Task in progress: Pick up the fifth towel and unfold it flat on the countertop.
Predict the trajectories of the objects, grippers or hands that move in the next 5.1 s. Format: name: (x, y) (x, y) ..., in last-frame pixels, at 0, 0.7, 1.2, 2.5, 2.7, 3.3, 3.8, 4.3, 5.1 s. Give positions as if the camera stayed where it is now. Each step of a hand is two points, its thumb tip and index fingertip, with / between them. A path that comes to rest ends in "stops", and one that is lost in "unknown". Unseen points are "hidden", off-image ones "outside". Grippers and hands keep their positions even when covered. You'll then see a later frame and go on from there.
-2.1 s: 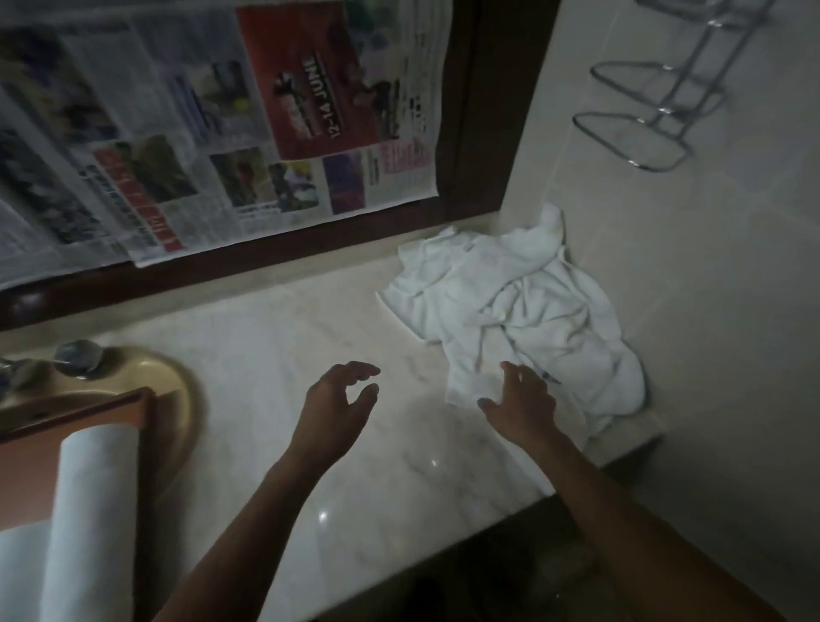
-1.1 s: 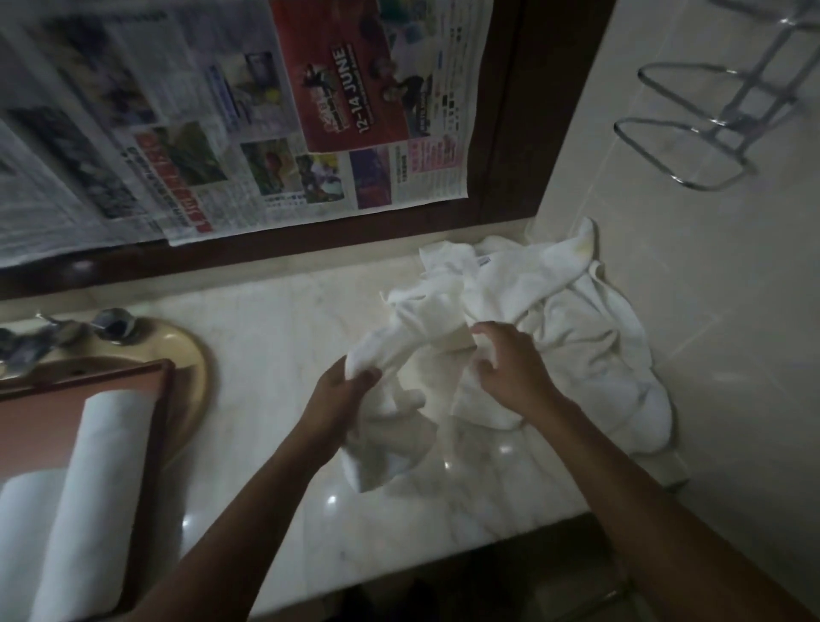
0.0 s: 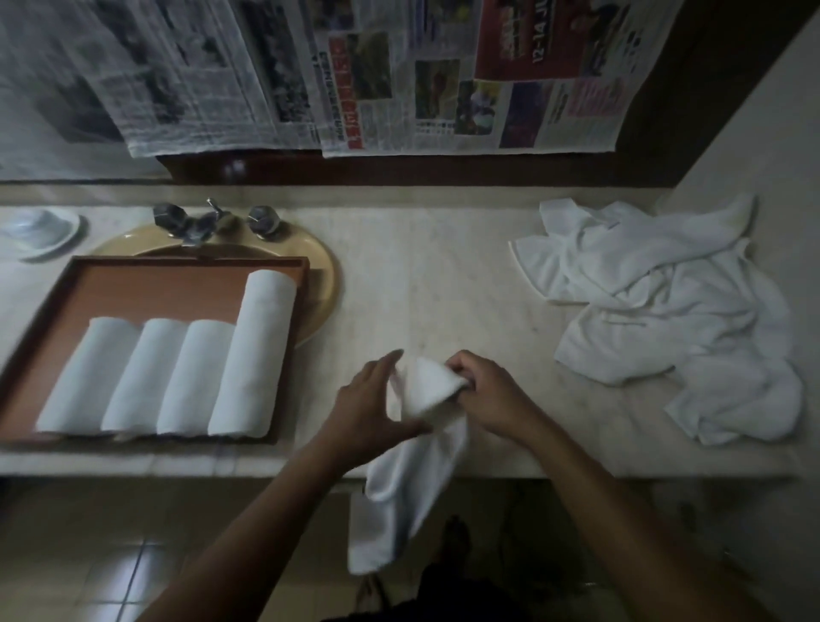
white hand towel: (415, 451) (354, 558) (349, 535) (330, 569) (312, 556) (385, 580) (411, 537) (450, 376) (437, 303)
left hand: (433, 424)/(402, 352) (375, 464)/(401, 471) (268, 454)/(241, 462) (326, 451)/(345, 452) (282, 439)/(308, 458) (275, 485)/(279, 499) (319, 487)/(311, 496) (353, 266)/(345, 276) (368, 192)/(360, 197)
right hand: (458, 391)/(443, 381) (380, 518)/(379, 426) (457, 476)/(493, 468) (331, 546)/(347, 491) (359, 531)/(385, 530) (466, 557)/(475, 544) (548, 496)/(553, 495) (547, 269)/(553, 275) (500, 197)/(510, 207)

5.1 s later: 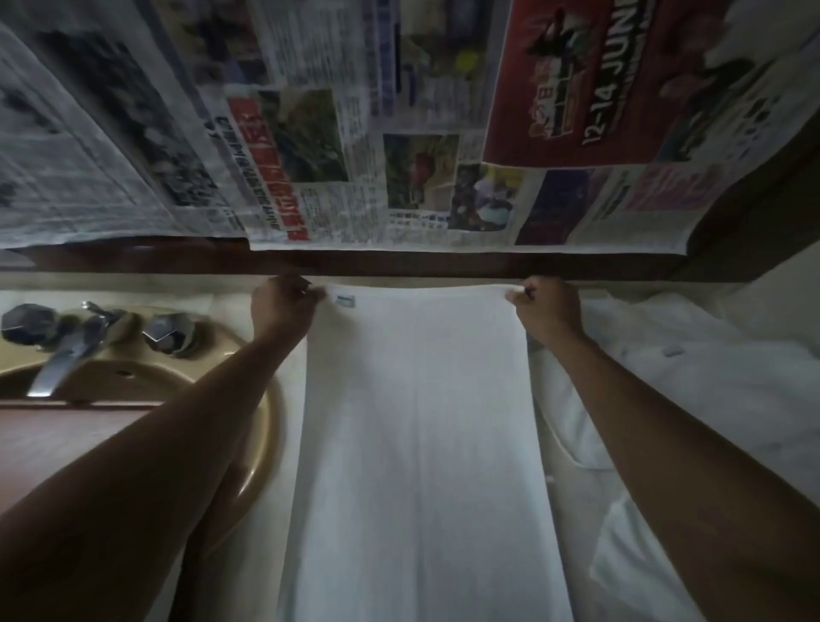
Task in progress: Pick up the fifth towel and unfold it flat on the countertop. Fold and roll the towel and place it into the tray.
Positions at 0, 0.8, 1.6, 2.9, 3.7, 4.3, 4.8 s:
white hand towel: (420, 455) (419, 451) (421, 520) (413, 582) (416, 588) (417, 552) (438, 545)
left hand: (323, 289)/(313, 294) (337, 336)/(325, 305) (380, 510)/(373, 461) outside outside/(470, 610) (557, 552)/(529, 526) (555, 565)/(554, 549)
right hand: (509, 294)/(522, 309) (482, 335)/(495, 310) (464, 509)/(463, 463) outside (520, 515)/(516, 486) (512, 342)/(517, 329) (532, 313)/(522, 314)

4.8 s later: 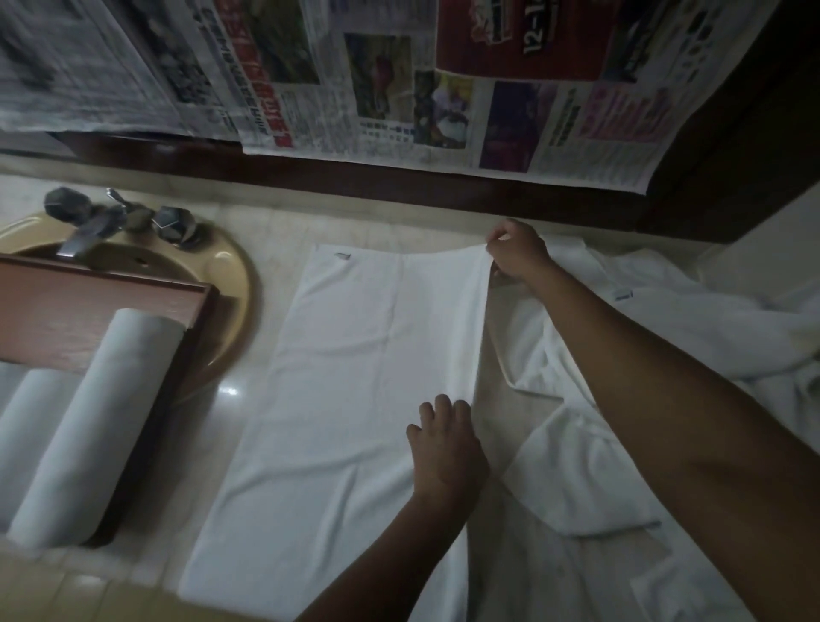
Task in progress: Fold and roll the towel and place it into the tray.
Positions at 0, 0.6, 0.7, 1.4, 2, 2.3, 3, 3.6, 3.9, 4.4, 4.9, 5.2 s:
white hand towel: (365, 423) (342, 420) (330, 417) (313, 400) (321, 391) (327, 391) (328, 383) (328, 375) (330, 377) (325, 378) (332, 380) (327, 384)
left hand: (467, 459)/(467, 444) (334, 403)/(347, 412) (309, 403)/(320, 413) (263, 405)/(252, 415) (289, 332)/(288, 337) (302, 325)/(292, 330) (294, 341)/(285, 349) (298, 370)/(295, 377) (287, 372)/(269, 385) (297, 373)/(288, 394) (287, 383)/(269, 396) (284, 379)/(269, 390)
right hand: (496, 244)/(486, 244) (377, 219)/(383, 223) (345, 223)/(358, 230) (320, 248)/(334, 254) (396, 259)/(409, 261) (407, 258)/(412, 261) (341, 281)/(339, 262) (335, 278)/(329, 254) (334, 278)/(328, 254) (322, 308)/(326, 278) (326, 304)/(327, 276) (318, 335)/(319, 306)

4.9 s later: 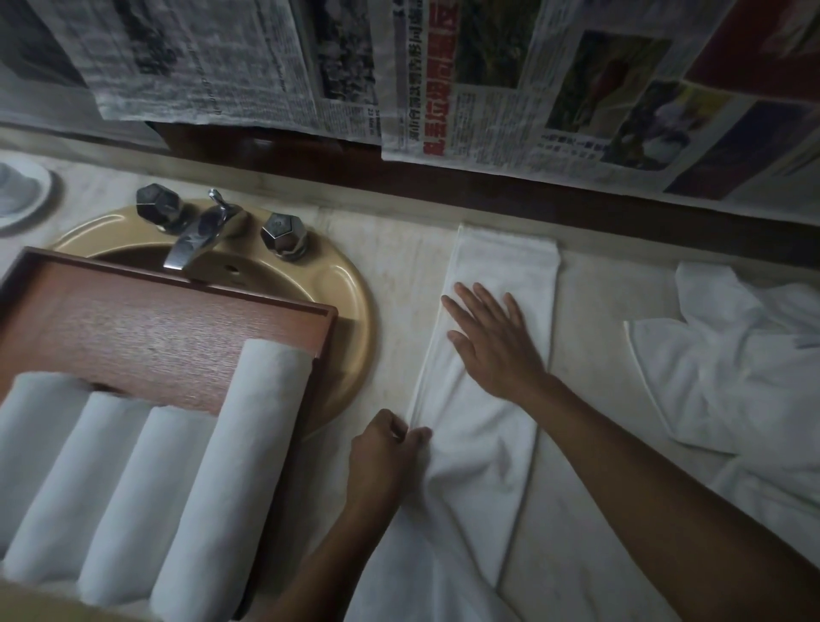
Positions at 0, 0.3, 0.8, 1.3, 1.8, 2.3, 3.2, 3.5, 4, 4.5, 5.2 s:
white hand towel: (474, 423) (471, 429) (464, 435) (459, 447) (457, 453) (455, 467) (457, 483) (457, 490) (467, 485) (460, 506) (458, 518)
left hand: (425, 425)/(405, 440) (423, 421)/(407, 433) (404, 464)/(390, 477) (410, 470)/(394, 482) (389, 512)/(379, 528) (385, 516)/(371, 530) outside outside (366, 616)/outside (359, 616)/outside outside
right hand: (455, 332)/(451, 299) (448, 368)/(445, 334) (457, 342)/(452, 311) (437, 399)/(432, 362) (442, 389)/(436, 353) (427, 443)/(420, 405) (430, 445)/(422, 405) (436, 458)/(436, 414) outside outside outside

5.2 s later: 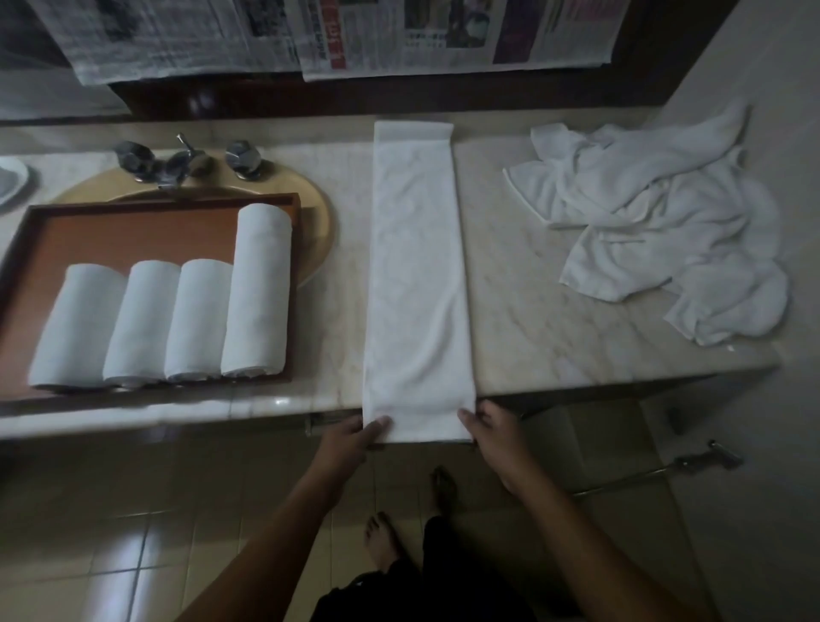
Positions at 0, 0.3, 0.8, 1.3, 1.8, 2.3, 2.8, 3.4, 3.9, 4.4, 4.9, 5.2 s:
white hand towel: (418, 285) (424, 270) (422, 266) (419, 229) (421, 227) (421, 254) (421, 264) (422, 261) (422, 260) (422, 262) (422, 256) (422, 254)
left hand: (386, 419)/(391, 428) (380, 408)/(369, 414) (412, 312)/(406, 281) (409, 252)/(399, 226) (409, 298)/(398, 268) (394, 400)/(397, 370) (376, 407)/(391, 400) (384, 384)/(389, 377) (389, 414)/(406, 398) (387, 394)/(403, 387) (390, 364)/(393, 354) (386, 376)/(400, 373)
right hand: (459, 412)/(465, 427) (491, 407)/(500, 391) (441, 308)/(449, 277) (438, 249)/(443, 222) (460, 312)/(461, 284) (452, 396)/(451, 355) (482, 393)/(464, 378) (470, 378)/(471, 372) (475, 398)/(456, 383) (487, 398)/(457, 382) (468, 358)/(461, 358) (469, 370)/(452, 363)

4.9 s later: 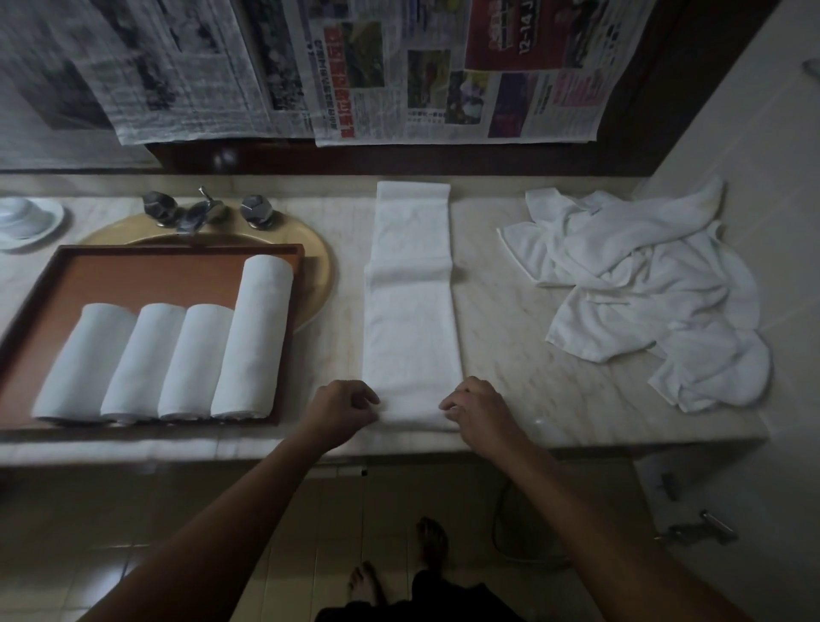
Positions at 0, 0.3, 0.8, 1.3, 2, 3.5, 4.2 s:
left hand: (374, 414)/(377, 404) (369, 425)/(383, 423) (359, 436)/(380, 416) (368, 410)/(363, 403) (372, 431)/(383, 406) (398, 443)/(399, 397) (378, 439)/(386, 415)
right hand: (451, 411)/(444, 411) (451, 424)/(435, 415) (455, 425)/(435, 405) (452, 405)/(441, 400) (443, 425)/(431, 397) (445, 437)/(425, 389) (440, 433)/(432, 413)

